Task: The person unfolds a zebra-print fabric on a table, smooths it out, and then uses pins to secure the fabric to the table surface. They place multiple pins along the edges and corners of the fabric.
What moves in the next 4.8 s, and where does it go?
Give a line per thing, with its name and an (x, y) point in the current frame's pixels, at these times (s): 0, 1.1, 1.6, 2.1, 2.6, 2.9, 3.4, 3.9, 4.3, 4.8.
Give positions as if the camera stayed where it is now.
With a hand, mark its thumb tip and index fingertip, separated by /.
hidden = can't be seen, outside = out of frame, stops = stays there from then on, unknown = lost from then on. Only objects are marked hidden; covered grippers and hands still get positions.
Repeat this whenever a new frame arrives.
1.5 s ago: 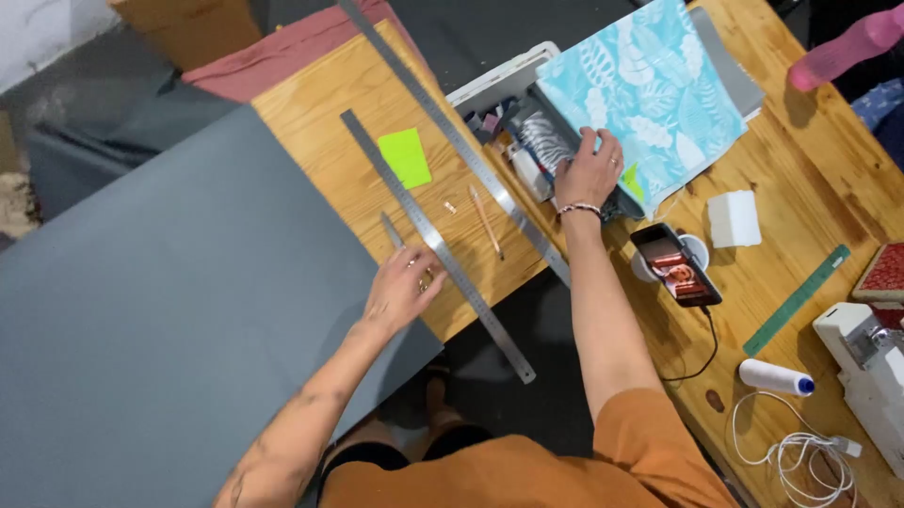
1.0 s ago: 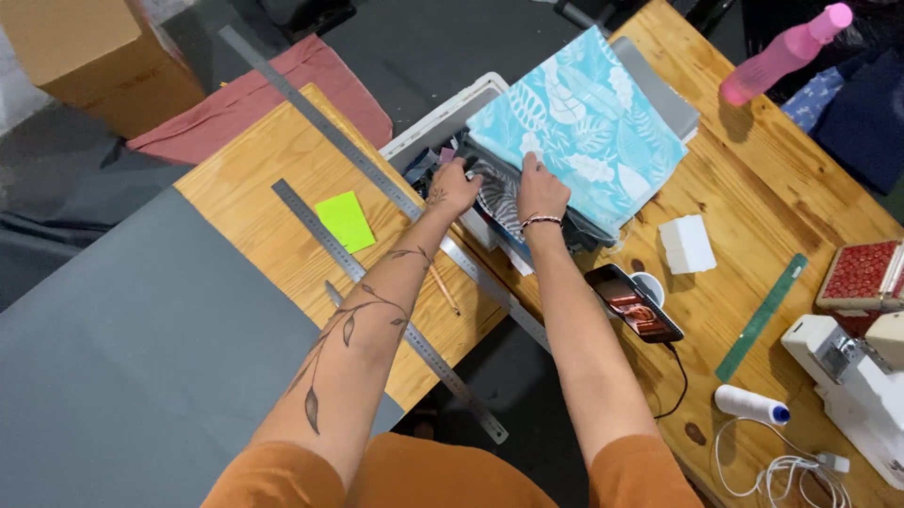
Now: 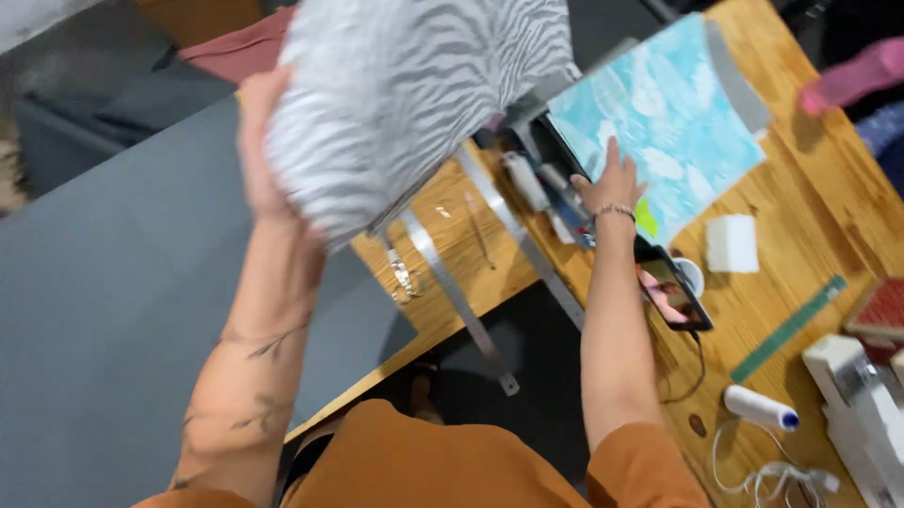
large zebra-print fabric: (410, 99) (189, 346) (104, 380) outside outside outside outside outside outside outside
small zebra-print fabric: hidden hidden hidden hidden hidden hidden (381, 196) (328, 245) (314, 241) (293, 299)
turquoise leaf-print fabric: (657, 127) (604, 159) stops
left hand: (285, 74)/(281, 105) (214, 404)/(216, 404) (225, 403)/(206, 382) (9, 451)/(26, 444) (27, 440)/(40, 434) outside outside outside outside outside
right hand: (576, 177)/(612, 139) (313, 328)/(329, 315) (230, 350)/(235, 338) (290, 234)/(276, 223) (154, 456)/(161, 365) (198, 363)/(199, 353) (290, 216)/(288, 208) (243, 197)/(251, 185) (236, 182)/(254, 168) (243, 262)/(244, 255)

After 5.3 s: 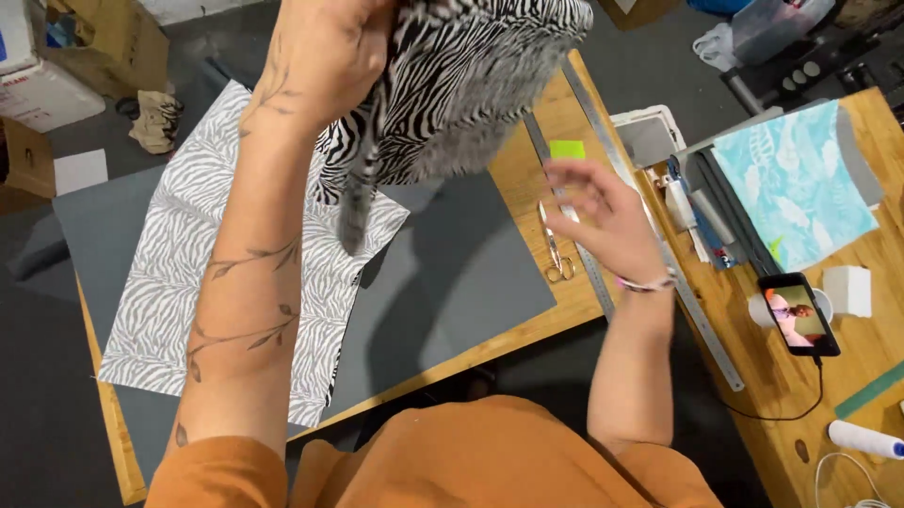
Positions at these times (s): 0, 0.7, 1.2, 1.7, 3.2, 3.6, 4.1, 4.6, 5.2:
large zebra-print fabric: (191, 268) (191, 268) (191, 268) (191, 268) (191, 268) (191, 268) (191, 268) (191, 268) (166, 239)
small zebra-print fabric: (459, 85) (406, 241) (396, 283) (435, 250) (790, 202) stops
shorter steel ruler: (576, 233) (576, 233) (576, 233) (576, 233) (591, 219) (561, 201) (555, 184) (577, 230) (577, 230)
left hand: (388, 16)/(440, 20) (284, 168)/(329, 190) (326, 279)/(319, 272) (394, 221)/(381, 214) (469, 286)/(457, 271) (452, 298)/(429, 280) (449, 306)/(430, 286) (391, 281)/(378, 260) (222, 280)/(164, 284)
right hand: (545, 223)/(554, 170) (466, 216)/(463, 196) (467, 288)/(471, 261) (551, 257)/(560, 239) (588, 198)/(586, 190) (548, 213)/(547, 202) (553, 202)/(543, 183) (446, 246)/(438, 241) (337, 272)/(358, 269)

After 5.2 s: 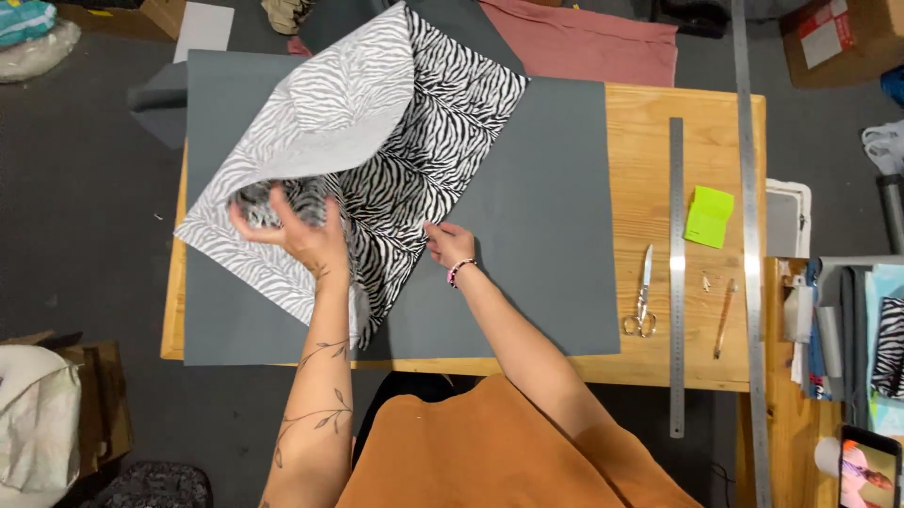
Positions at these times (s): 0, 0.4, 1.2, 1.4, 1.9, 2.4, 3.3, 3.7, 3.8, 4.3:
large zebra-print fabric: (353, 169) (357, 178) (401, 214) (402, 213) (393, 208) (389, 220) (398, 232) (398, 209) (400, 208) (413, 215)
large gray sheet: (508, 226) (508, 226) hidden hidden hidden (248, 381) (395, 381) (286, 376) (281, 374) (407, 377)
left hand: (328, 197)/(280, 182) (228, 193)/(181, 150) (248, 266)/(204, 253) (231, 280)/(192, 270) (203, 307)/(178, 308) (192, 306)/(178, 303) (181, 317)/(172, 311) stops
right hand: (423, 227)/(441, 229) (499, 216)/(504, 222) (606, 255)/(621, 250) (611, 260)/(631, 255) (608, 297)/(627, 295) (618, 307)/(621, 315) (611, 328)/(621, 324) (609, 325)/(621, 322) stops

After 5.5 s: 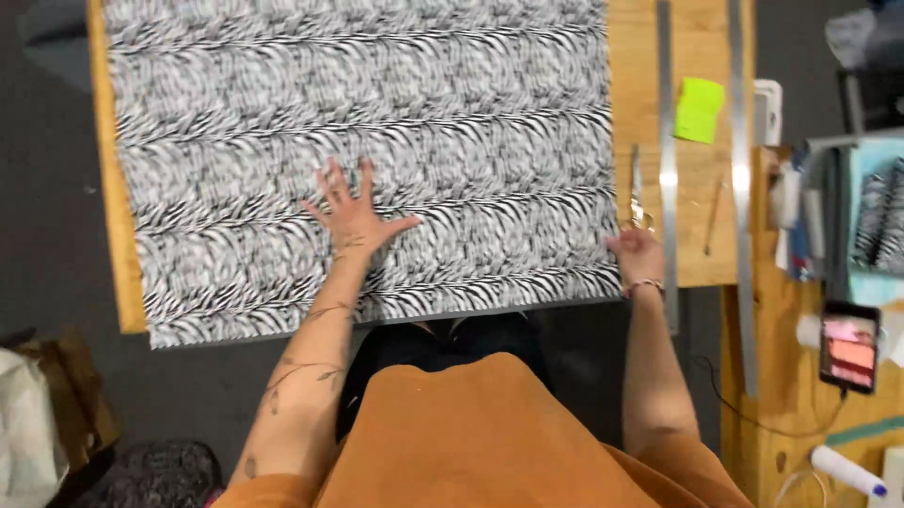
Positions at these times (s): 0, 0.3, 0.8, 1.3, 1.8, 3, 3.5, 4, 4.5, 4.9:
large zebra-print fabric: (370, 155) (365, 152) (376, 141) (410, 145) (385, 128) (366, 111) (360, 96) (369, 118) (370, 122) (370, 132)
left hand: (422, 221)/(365, 159) (433, 221)/(376, 164) (551, 313)/(529, 230) (506, 121)/(528, 119) (354, 126)/(385, 118) (280, 239)/(289, 243) (267, 251)/(277, 254) (264, 244)/(259, 266) (255, 259)/(244, 278) (243, 261)/(235, 283)
right hand: (607, 240)/(620, 236) (603, 242)/(615, 238) (595, 209)/(589, 208) (567, 158)/(552, 167) (534, 108)/(533, 93) (530, 145)/(508, 177) (553, 112)/(582, 90) (561, 216)/(573, 205) (569, 220)/(587, 215) (570, 221)/(590, 215)

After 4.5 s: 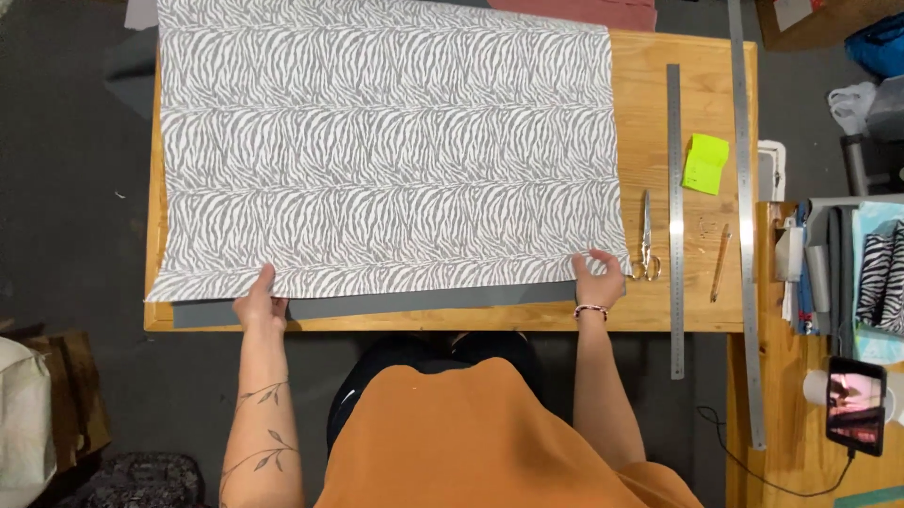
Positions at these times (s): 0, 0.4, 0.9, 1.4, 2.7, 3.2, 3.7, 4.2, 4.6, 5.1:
left hand: (269, 268)/(256, 287) (259, 269)/(248, 290) (242, 290)/(228, 303) (291, 267)/(241, 244) (299, 265)/(251, 241) (302, 265)/(253, 240) (311, 261)/(267, 237) (318, 254)/(268, 229) stops
right hand: (573, 256)/(590, 253) (574, 258)/(593, 253) (573, 264)/(595, 258) (577, 264)/(597, 259) (570, 258)/(590, 260) (570, 259)/(590, 260) (589, 267)/(614, 267) (504, 249)/(542, 219) (523, 262)/(554, 228) (525, 263)/(557, 229)

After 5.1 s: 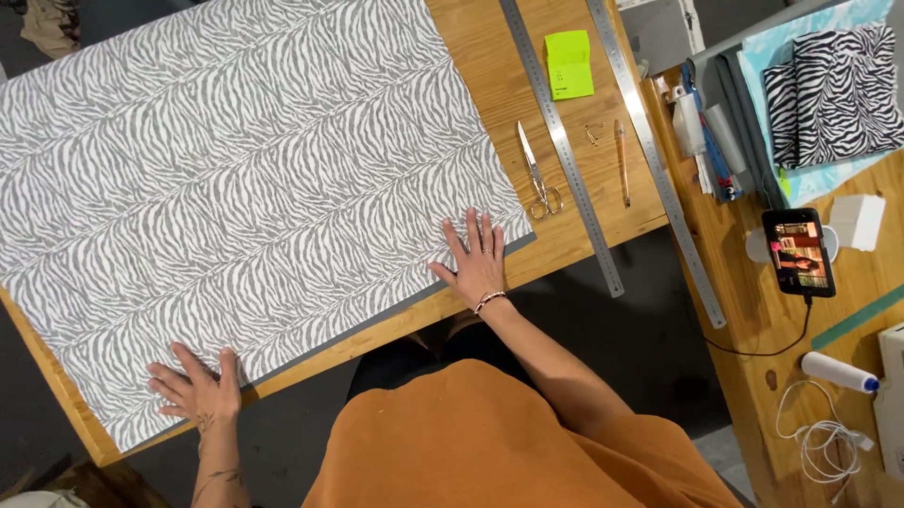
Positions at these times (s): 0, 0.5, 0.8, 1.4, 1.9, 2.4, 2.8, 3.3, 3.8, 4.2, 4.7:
left hand: (224, 349)/(171, 344) (223, 351)/(168, 345) (221, 350)/(170, 347) (223, 355)/(165, 362) (214, 364)/(156, 374) (216, 363)/(160, 376) (214, 366)/(156, 380) (189, 377)/(125, 392) (253, 316)/(201, 300) (248, 314)/(203, 297) (280, 344)/(278, 337)
right hand: (431, 265)/(448, 219) (433, 268)/(450, 220) (432, 270)/(448, 223) (436, 271)/(448, 230) (436, 279)/(445, 238) (444, 273)/(451, 235) (443, 275)/(450, 237) (447, 267)/(455, 233) (428, 260)/(437, 226) (430, 256)/(438, 224) (520, 227)/(546, 220)

